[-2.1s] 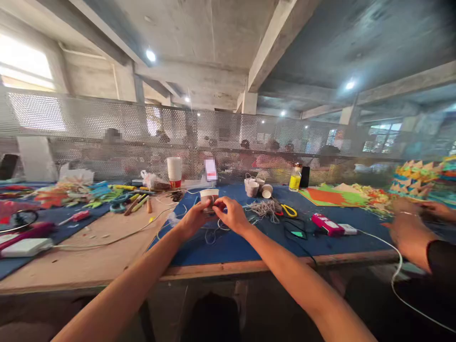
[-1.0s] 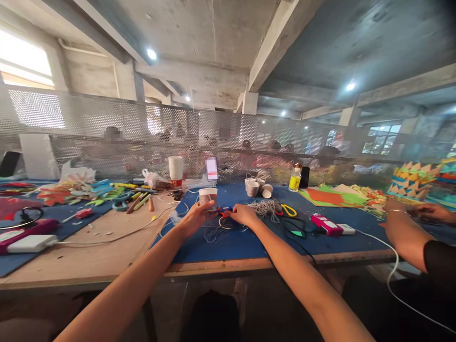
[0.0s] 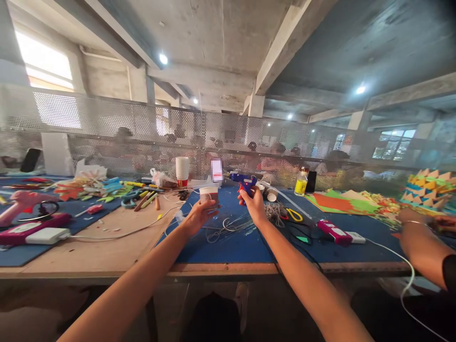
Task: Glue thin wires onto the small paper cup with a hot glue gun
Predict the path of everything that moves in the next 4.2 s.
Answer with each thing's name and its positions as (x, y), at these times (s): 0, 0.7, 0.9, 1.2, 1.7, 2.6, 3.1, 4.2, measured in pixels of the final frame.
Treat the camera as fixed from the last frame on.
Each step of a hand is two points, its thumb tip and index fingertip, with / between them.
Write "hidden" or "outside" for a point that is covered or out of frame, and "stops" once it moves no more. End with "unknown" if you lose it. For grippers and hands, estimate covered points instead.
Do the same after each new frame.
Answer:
blue hot glue gun: (245, 181) (236, 201) (233, 205) stops
right hand: (242, 189)/(245, 189) (230, 206)/(230, 210) (227, 210)/(231, 208) stops

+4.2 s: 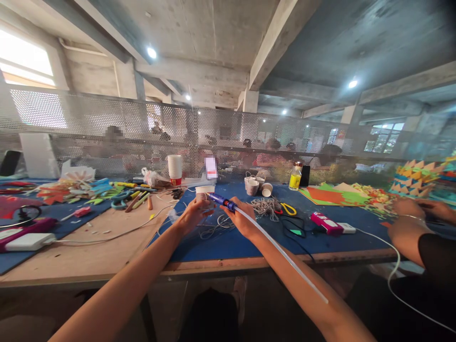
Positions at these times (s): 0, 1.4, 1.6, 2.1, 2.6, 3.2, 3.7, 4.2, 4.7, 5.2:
blue hot glue gun: (226, 203) (227, 202) (227, 202) (228, 201) (229, 201) (228, 201) (228, 201) (231, 197) (233, 197) (228, 204)
left hand: (210, 202)/(213, 196) (208, 201)/(212, 195) (207, 201)/(211, 195) (207, 201)/(211, 195) (206, 201)/(210, 194) (205, 201)/(210, 194) (205, 201)/(209, 194) (204, 201)/(210, 194) (204, 198)/(208, 193) (202, 195)/(208, 193)
right hand: (221, 207)/(228, 205) (223, 206)/(229, 205) (224, 206)/(229, 205) (224, 205)/(230, 204) (225, 205)/(230, 204) (225, 205)/(230, 204) (224, 205)/(230, 204) (226, 202)/(231, 203) (233, 203)/(232, 209) (226, 207)/(234, 215)

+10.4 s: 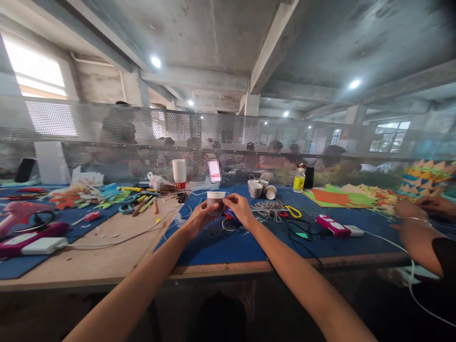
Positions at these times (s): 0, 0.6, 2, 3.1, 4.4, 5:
small paper cup wrapped in gray wire: (215, 201) (215, 202) (212, 199) (211, 201) (203, 198) (204, 199)
blue hot glue gun: (232, 218) (232, 218) (232, 218) hidden (237, 194) (245, 187)
left hand: (218, 205)/(221, 200) (219, 205)/(222, 201) (215, 201)/(219, 198) (219, 205)/(221, 200) (209, 199)/(209, 197) (209, 201)/(211, 198)
right hand: (222, 200)/(225, 201) (222, 200)/(225, 202) (221, 203)/(221, 203) (219, 207)/(216, 207) (239, 200)/(243, 198) (241, 197)/(242, 195)

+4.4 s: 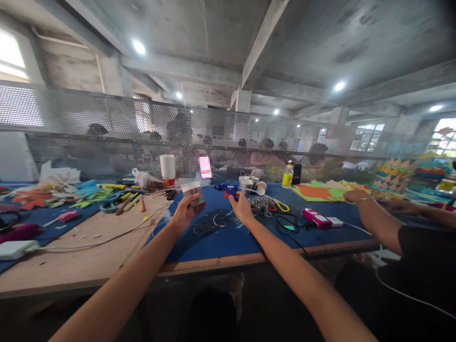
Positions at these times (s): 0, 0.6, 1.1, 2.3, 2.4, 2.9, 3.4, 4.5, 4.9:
blue hot glue gun: (228, 190) (236, 183) (235, 185) (220, 201) stops
right hand: (230, 196)/(234, 194) (232, 193)/(233, 191) (230, 193)/(228, 192) (217, 205)/(220, 203) stops

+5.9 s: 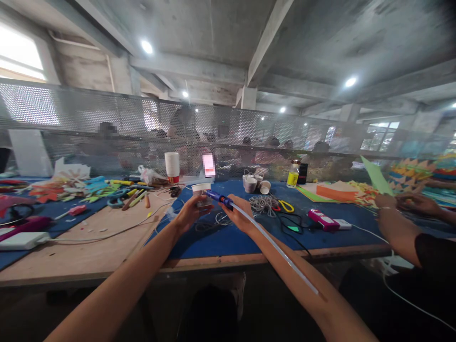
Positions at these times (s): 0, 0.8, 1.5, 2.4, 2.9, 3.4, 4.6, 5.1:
right hand: (221, 204)/(225, 204) (221, 203)/(226, 204) (222, 203)/(226, 204) (222, 202)/(227, 203) (222, 202)/(227, 203) (222, 202)/(227, 203) (224, 204)/(233, 212) (203, 205)/(211, 200)

